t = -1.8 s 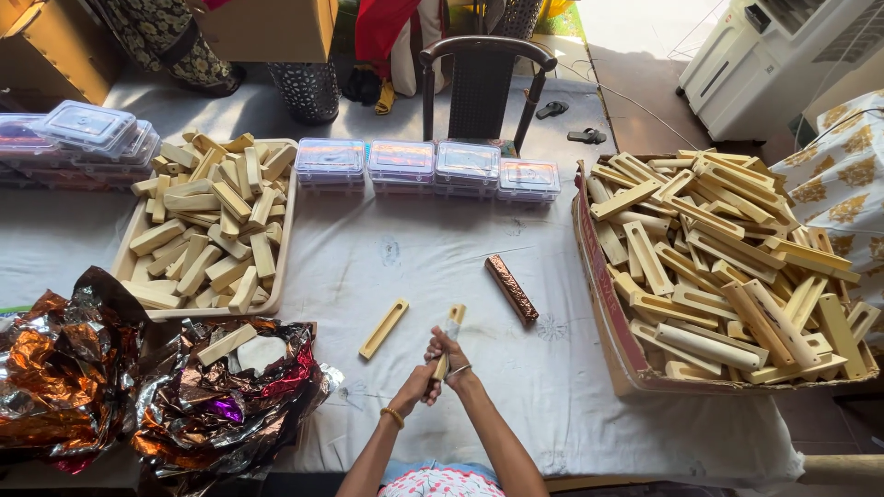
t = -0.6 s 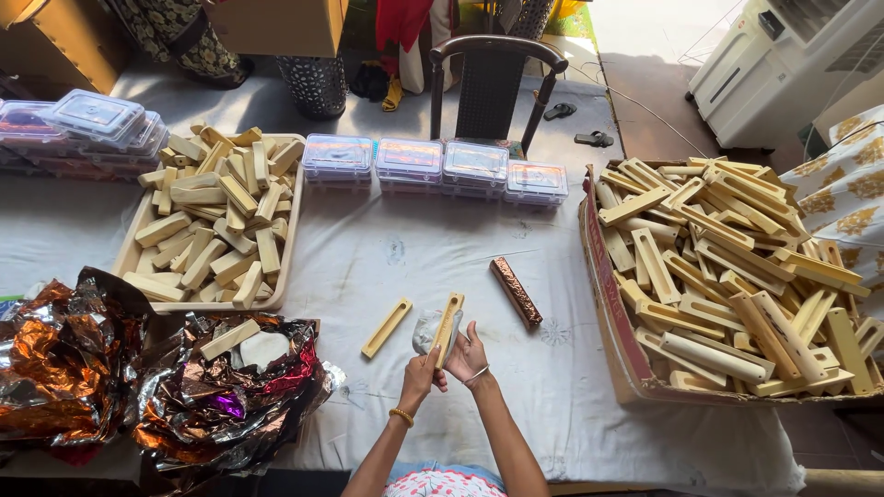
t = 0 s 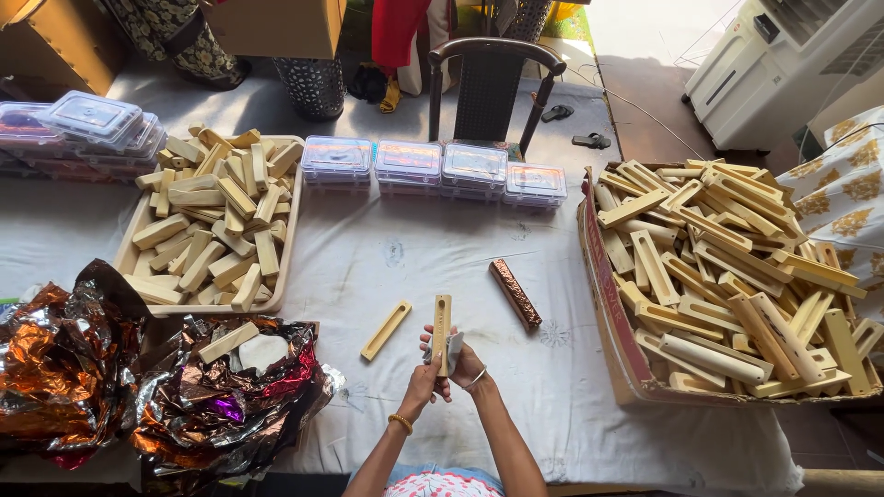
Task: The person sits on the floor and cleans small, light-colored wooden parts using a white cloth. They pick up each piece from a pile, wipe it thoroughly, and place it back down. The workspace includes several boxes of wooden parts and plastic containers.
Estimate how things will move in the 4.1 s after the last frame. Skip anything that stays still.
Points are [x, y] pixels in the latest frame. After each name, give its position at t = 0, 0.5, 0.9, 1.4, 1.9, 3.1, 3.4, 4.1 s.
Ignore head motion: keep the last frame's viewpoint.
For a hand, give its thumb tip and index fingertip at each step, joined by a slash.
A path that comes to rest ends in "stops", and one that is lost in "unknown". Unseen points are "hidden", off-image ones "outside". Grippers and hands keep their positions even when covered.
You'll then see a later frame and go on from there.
slotted light wooden block: [441, 335] [457, 352] [442, 343] [440, 339] [459, 373] [453, 357] [458, 359] [449, 374]
small white cloth: [449, 351] [468, 343] [438, 361] [429, 346] [478, 350] [455, 350] [453, 365] [466, 349]
left hand: [439, 353]/[447, 382] [447, 371]/[441, 395] [434, 359]/[438, 385] [433, 355]/[444, 376] [444, 378]/[440, 402] [441, 367]/[439, 387] [442, 369]/[440, 397] [438, 376]/[433, 402]
right hand: [455, 327]/[428, 323] [461, 324]/[463, 313] [430, 343]/[430, 334] [457, 327]/[426, 318] [482, 321]/[483, 334] [481, 324]/[455, 330] [449, 328]/[452, 347] [458, 327]/[463, 338]

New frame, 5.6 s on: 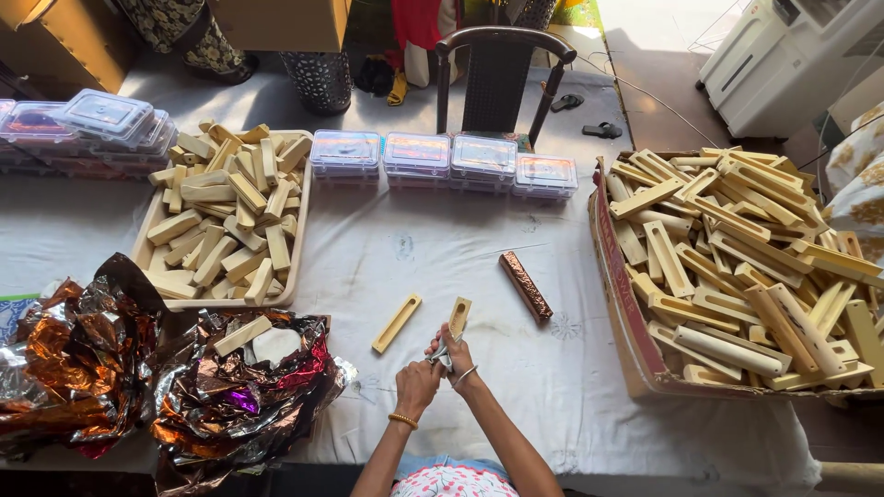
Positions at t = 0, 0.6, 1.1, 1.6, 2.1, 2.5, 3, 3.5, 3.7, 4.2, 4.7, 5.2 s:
slotted light wooden block: [452, 334] [453, 369] [454, 363] [431, 355] [447, 367] [444, 353] [448, 359] [461, 365] [465, 354] [462, 364] [461, 361] [452, 353]
small white cloth: [441, 356] [466, 341] [476, 344] [447, 387] [434, 366] [456, 347] [468, 355] [479, 337] [484, 340] [488, 332] [493, 325] [445, 352]
left hand: [443, 360]/[438, 382] [447, 373]/[438, 403] [432, 363]/[430, 392] [427, 364]/[406, 321] [427, 390]/[417, 369] [432, 353]/[425, 351] [438, 374]/[419, 362] [455, 351]/[455, 391] [457, 353]/[441, 375] [464, 375]/[440, 363] [454, 358]/[463, 379] [418, 355]/[430, 350]
right hand: [451, 322]/[441, 336] [472, 317]/[466, 327] [480, 318]/[478, 331] [421, 367]/[428, 373] [429, 385]/[430, 359] [446, 350]/[454, 344] [465, 339]/[461, 342] [480, 323]/[478, 324] [483, 327]/[480, 330] [485, 337]/[488, 350] [491, 327]/[501, 314] [449, 364]/[448, 351]

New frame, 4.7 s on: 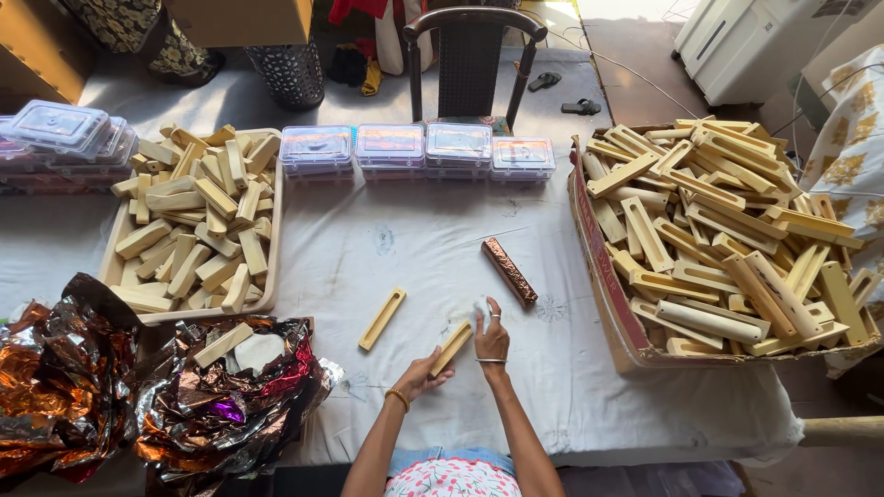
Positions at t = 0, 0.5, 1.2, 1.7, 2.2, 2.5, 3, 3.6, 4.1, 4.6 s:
slotted light wooden block: [449, 349] [439, 343] [436, 342] [433, 340] [435, 335] [426, 340] [423, 341] [436, 335] stops
small white cloth: [478, 312] [432, 342] [459, 322] [412, 345] [414, 340] [447, 324] [440, 326] [425, 339] [445, 322] [436, 330]
left hand: [442, 347]/[452, 367] [405, 347]/[418, 341] [413, 346]/[421, 340] [404, 344]/[413, 343] [407, 337]/[416, 335] [403, 337]/[414, 333] [400, 339]/[408, 335] [411, 343]/[415, 339] [413, 348]/[414, 344] [404, 349]/[409, 351]
right hand: [477, 314]/[486, 301] [437, 353]/[436, 341] [451, 333]/[455, 327] [418, 349]/[412, 344] [420, 342]/[418, 339] [443, 332]/[440, 327] [434, 335]/[432, 329] [436, 343]/[431, 333] [450, 348]/[441, 319] [432, 357]/[430, 326]

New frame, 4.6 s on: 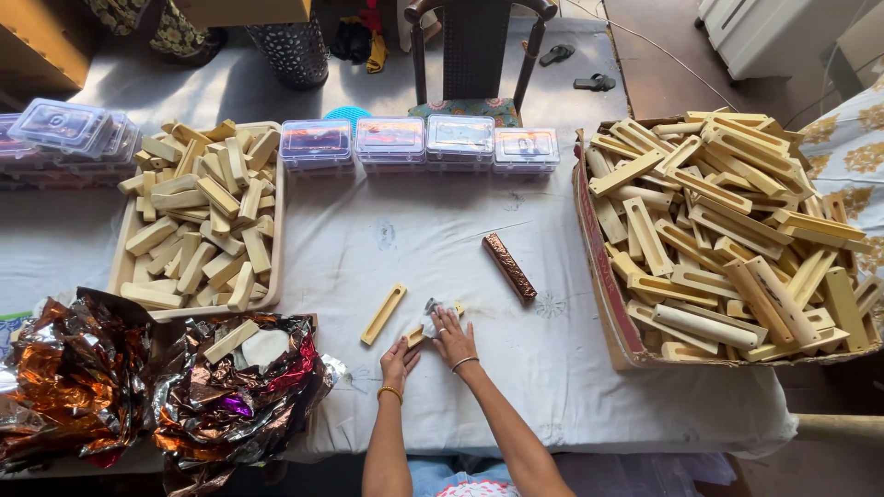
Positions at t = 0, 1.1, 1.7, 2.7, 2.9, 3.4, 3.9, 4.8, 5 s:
small white cloth: [434, 316] [429, 310] [430, 308] [446, 296] [417, 317] [404, 327] [419, 310] [413, 318] [450, 300]
left hand: [404, 334]/[409, 335] [405, 334]/[410, 335] [404, 332]/[409, 330] [399, 332]/[406, 328] [401, 331]/[407, 329] [397, 342]/[392, 326] [398, 342]/[393, 329] stops
right hand: [431, 342]/[428, 313] [422, 327]/[425, 305] [413, 343]/[410, 316] [421, 332]/[423, 304] [421, 334]/[412, 316] [410, 340]/[395, 322] [418, 326]/[411, 307] [424, 334]/[410, 315] [443, 318]/[441, 301]

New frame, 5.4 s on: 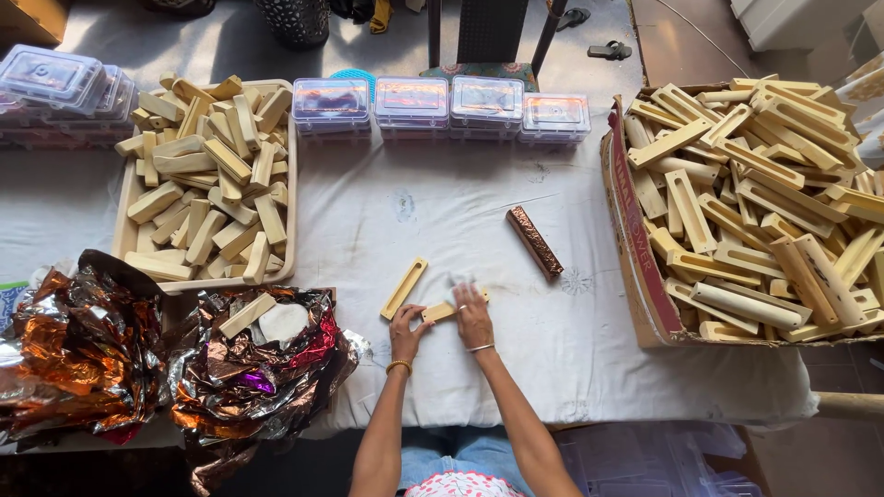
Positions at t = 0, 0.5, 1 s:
small white cloth: [460, 287] [475, 279] [430, 296]
right hand: [450, 309]/[447, 287] [458, 303]/[461, 281] [429, 319]/[423, 295]

